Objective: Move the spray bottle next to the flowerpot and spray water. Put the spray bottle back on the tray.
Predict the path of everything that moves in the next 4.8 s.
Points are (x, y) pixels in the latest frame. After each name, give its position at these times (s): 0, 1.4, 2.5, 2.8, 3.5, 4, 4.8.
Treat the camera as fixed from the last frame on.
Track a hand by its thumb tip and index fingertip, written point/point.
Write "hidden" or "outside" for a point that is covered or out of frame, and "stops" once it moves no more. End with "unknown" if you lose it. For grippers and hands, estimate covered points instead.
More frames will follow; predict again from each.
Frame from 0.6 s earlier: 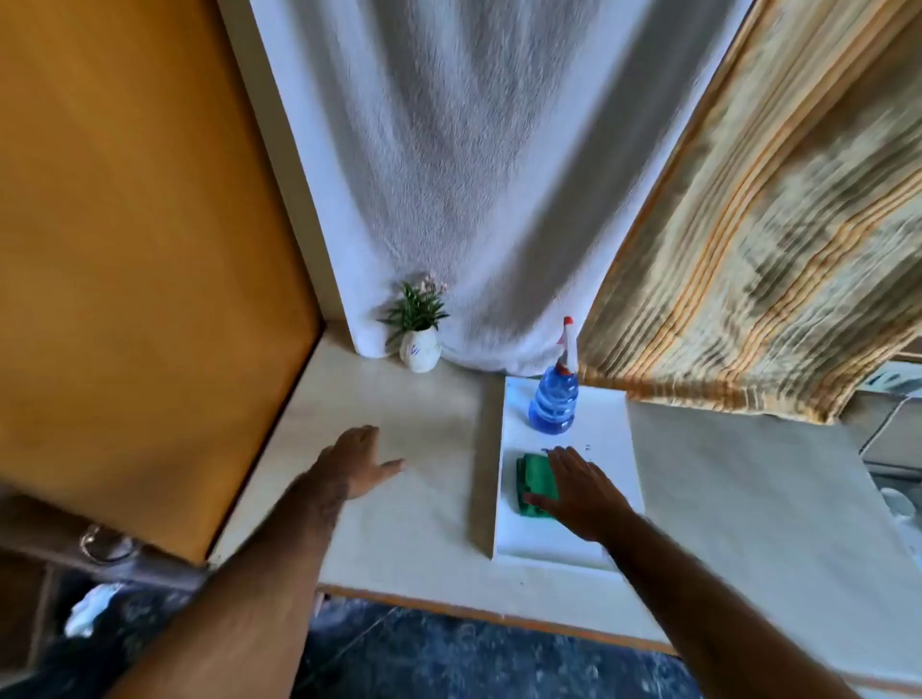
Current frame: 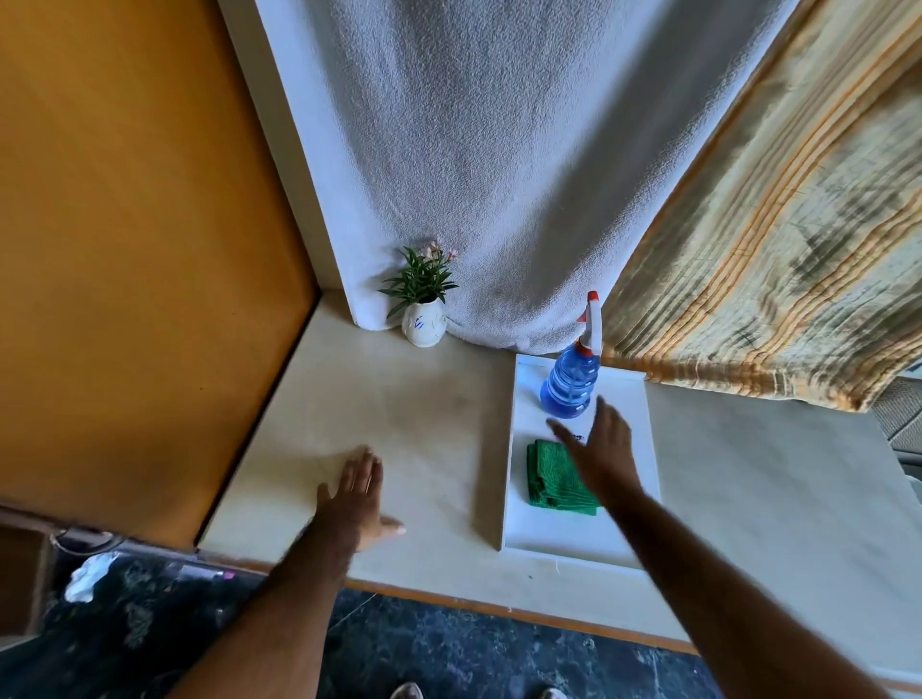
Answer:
blue spray bottle: (573, 373) (451, 416) (445, 422) (446, 420) (481, 375) (572, 370) (577, 371)
right hand: (551, 425)/(600, 402) (426, 385)/(440, 357) (411, 357)/(426, 371) (421, 359)/(427, 371) (486, 327)/(487, 307) (586, 331)/(593, 303) (539, 514)/(558, 463)

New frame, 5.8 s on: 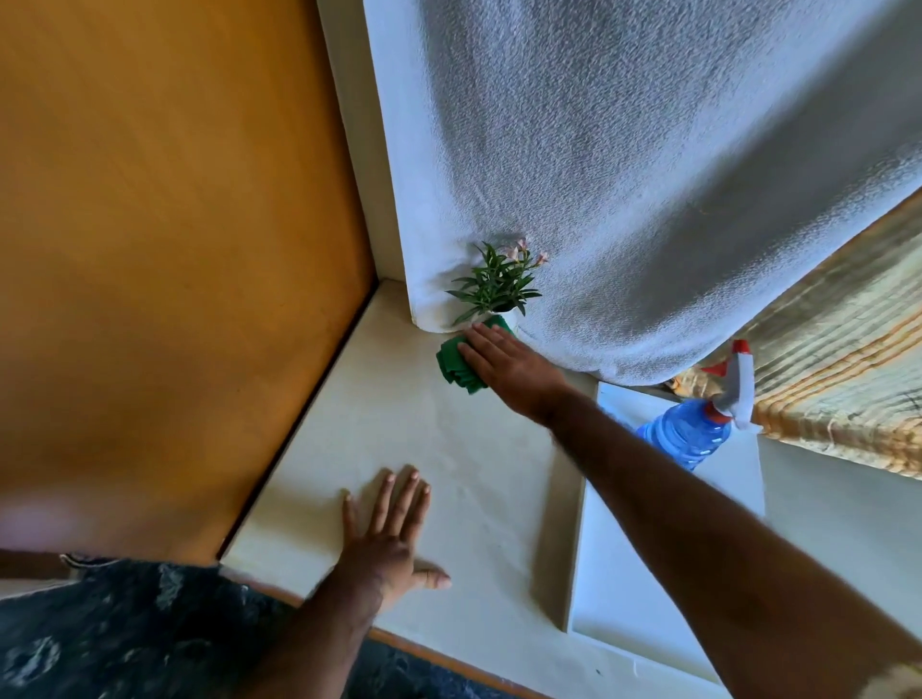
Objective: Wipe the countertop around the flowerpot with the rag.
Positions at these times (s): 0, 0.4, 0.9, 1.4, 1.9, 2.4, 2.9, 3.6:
green folded rag: (468, 357) (469, 374) (461, 353) (440, 347) (456, 370) (466, 353) (478, 372) (702, 603)
right hand: (495, 368)/(473, 343) (497, 381)/(472, 364) (485, 358)/(457, 340) (478, 357)/(451, 339) (495, 375)/(455, 359) (494, 359)/(473, 348) (514, 385)/(489, 358) (698, 579)/(662, 517)

